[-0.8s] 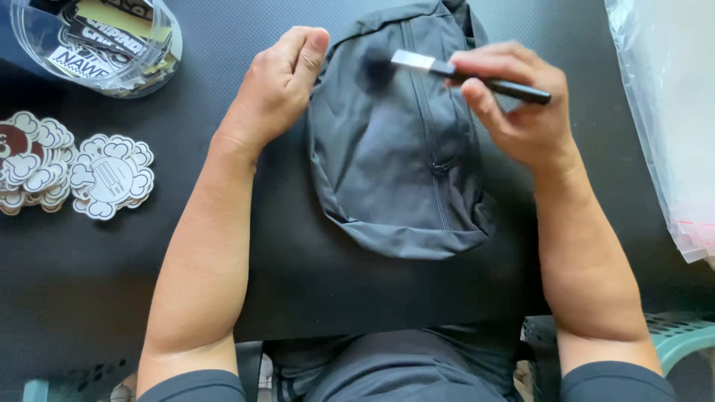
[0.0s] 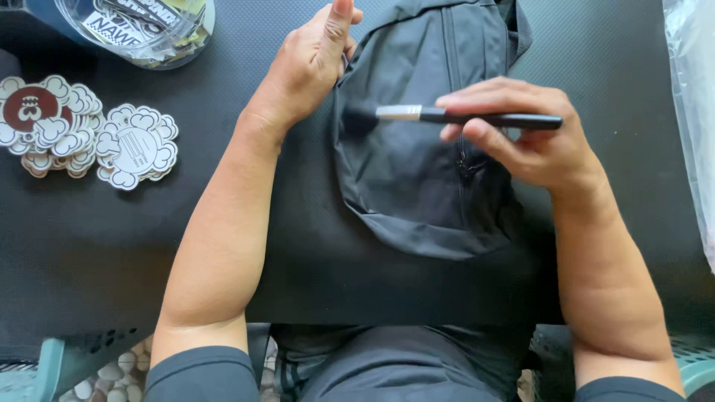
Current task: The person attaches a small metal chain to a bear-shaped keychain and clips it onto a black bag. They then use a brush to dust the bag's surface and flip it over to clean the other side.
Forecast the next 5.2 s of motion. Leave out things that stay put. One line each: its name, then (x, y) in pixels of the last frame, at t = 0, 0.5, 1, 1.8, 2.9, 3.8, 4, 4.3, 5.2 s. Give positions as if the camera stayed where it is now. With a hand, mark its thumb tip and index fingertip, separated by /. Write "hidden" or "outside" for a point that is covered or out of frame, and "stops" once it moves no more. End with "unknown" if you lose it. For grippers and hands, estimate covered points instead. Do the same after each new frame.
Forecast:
black zippered sling bag: (427, 132) (427, 128) (425, 127) (426, 128) (427, 125) (429, 125) (433, 127) (440, 121) (448, 107)
black-handled dusting brush: (447, 116) (540, 140) (580, 24) (516, 32) (308, 19) (252, 66) stops
left hand: (343, 6)/(362, 29) (343, 6)/(360, 27) (345, 7)/(360, 33) (352, 12)/(346, 49) (316, 19)/outside (367, 70)/(345, 60) (374, 67)/(359, 53) (383, 59)/(372, 48) (397, 60)/outside
right hand: (467, 129)/(447, 111) (542, 105)/(526, 130) (598, 23)/(585, 15) (513, 55)/(504, 34) (539, 35)/(549, 24) (512, 55)/(526, 40) (526, 46)/(513, 54) (533, 40)/(547, 67) (521, 83)/(538, 9)

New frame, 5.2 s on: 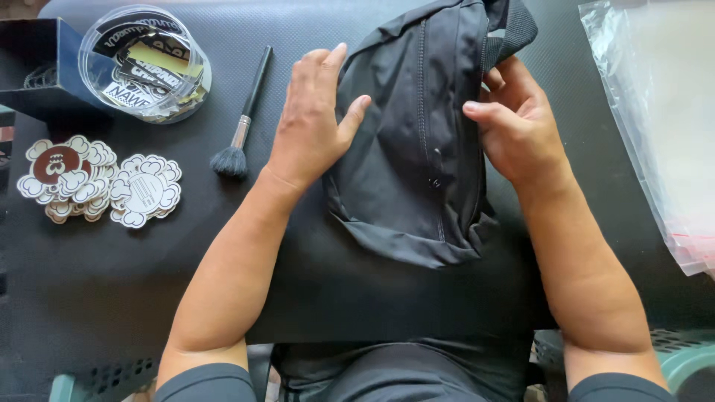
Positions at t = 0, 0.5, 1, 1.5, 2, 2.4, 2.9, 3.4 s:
black zippered sling bag: (411, 134) (429, 119) (494, 143) (427, 158) (443, 200) (437, 205) (431, 201) (429, 200)
left hand: (366, 100)/(341, 49) (473, 162)/(407, 81) (462, 124)/(472, 80) (387, 100)/(386, 104) (403, 135)/(357, 161) (371, 100)/(360, 115) stops
right hand: (468, 109)/(473, 52) (515, 131)/(446, 107) (680, 39)/(611, 91) (487, 92)/(484, 71) (476, 106)/(480, 102) (547, 99)/(561, 88) outside outside

